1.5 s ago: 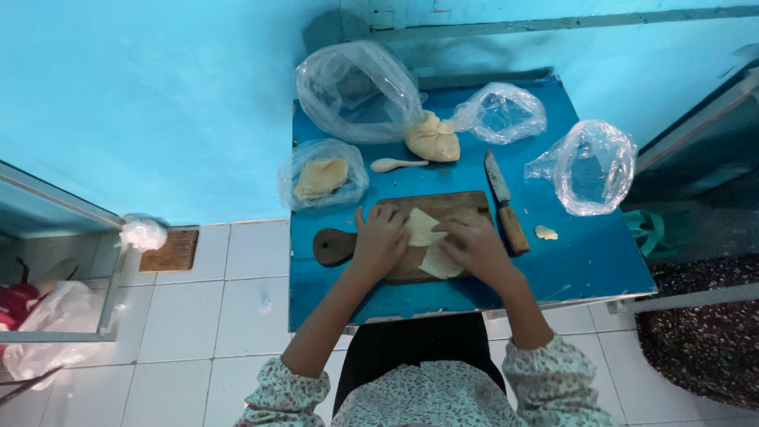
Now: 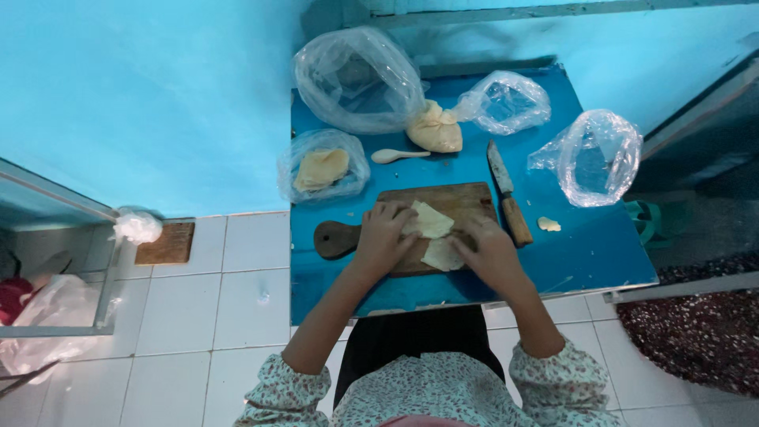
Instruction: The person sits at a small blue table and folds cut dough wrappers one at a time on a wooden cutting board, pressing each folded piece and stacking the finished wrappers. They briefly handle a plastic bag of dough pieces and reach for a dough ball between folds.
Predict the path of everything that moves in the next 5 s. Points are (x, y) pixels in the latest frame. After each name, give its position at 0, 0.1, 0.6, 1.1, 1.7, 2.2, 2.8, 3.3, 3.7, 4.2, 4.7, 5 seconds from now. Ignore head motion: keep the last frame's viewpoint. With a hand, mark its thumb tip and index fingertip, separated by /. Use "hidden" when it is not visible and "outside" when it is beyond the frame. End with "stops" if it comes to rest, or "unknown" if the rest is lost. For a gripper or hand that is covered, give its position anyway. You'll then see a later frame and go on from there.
clear plastic bag with rolled rim: (595, 158) (595, 158) (595, 158) (595, 158) (595, 158) (595, 158) (590, 154) (661, 194) (726, 300) (743, 362) (742, 372) (732, 372)
pale cut dough wrapper: (442, 254) (440, 255) (438, 250) (425, 223) (424, 219) (434, 219) (429, 215) stops
left hand: (416, 237)/(415, 217) (416, 231)/(420, 212) (423, 208)/(417, 199) (412, 208)/(421, 199) (421, 200)/(416, 199) (424, 207)/(419, 202) (421, 197)/(420, 187) (416, 199)/(420, 182) (418, 209)/(415, 193) (417, 209)/(416, 196) (419, 208)/(416, 198) (418, 207)/(421, 190)
right hand: (448, 242)/(451, 231) (448, 250)/(453, 238) (449, 247)/(453, 237) (431, 216)/(434, 204) (433, 206)/(437, 192) (507, 194)/(510, 185) (615, 180)/(632, 174) (660, 238)/(660, 246) (713, 346)/(721, 350) (752, 416)/(758, 423) (745, 421)/outside (752, 424)/outside

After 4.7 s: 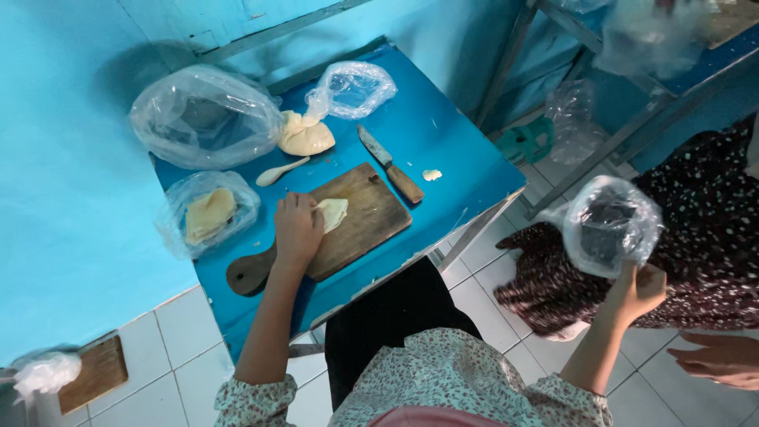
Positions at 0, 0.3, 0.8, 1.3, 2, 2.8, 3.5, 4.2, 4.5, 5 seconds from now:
clear plastic bag with rolled rim: (611, 225) (605, 228) (591, 250) hidden hidden hidden hidden hidden hidden hidden
left hand: (320, 212)/(314, 205) (318, 212)/(313, 195) (317, 209)/(310, 205) (314, 208)/(311, 196) (316, 206)/(312, 202) (315, 202)/(306, 187) (328, 231)/(321, 233) (311, 213)/(307, 212) (311, 211)/(306, 209) (302, 206)/(298, 202)
right hand: (630, 260)/(631, 271) (634, 260)/(635, 267) (620, 256)/(639, 262) (509, 204)/(520, 198) (338, 205)/(334, 202) (321, 203)/(316, 189) (328, 205)/(309, 185) (329, 198)/(323, 196) (327, 204)/(322, 200) (320, 207)/(316, 200)

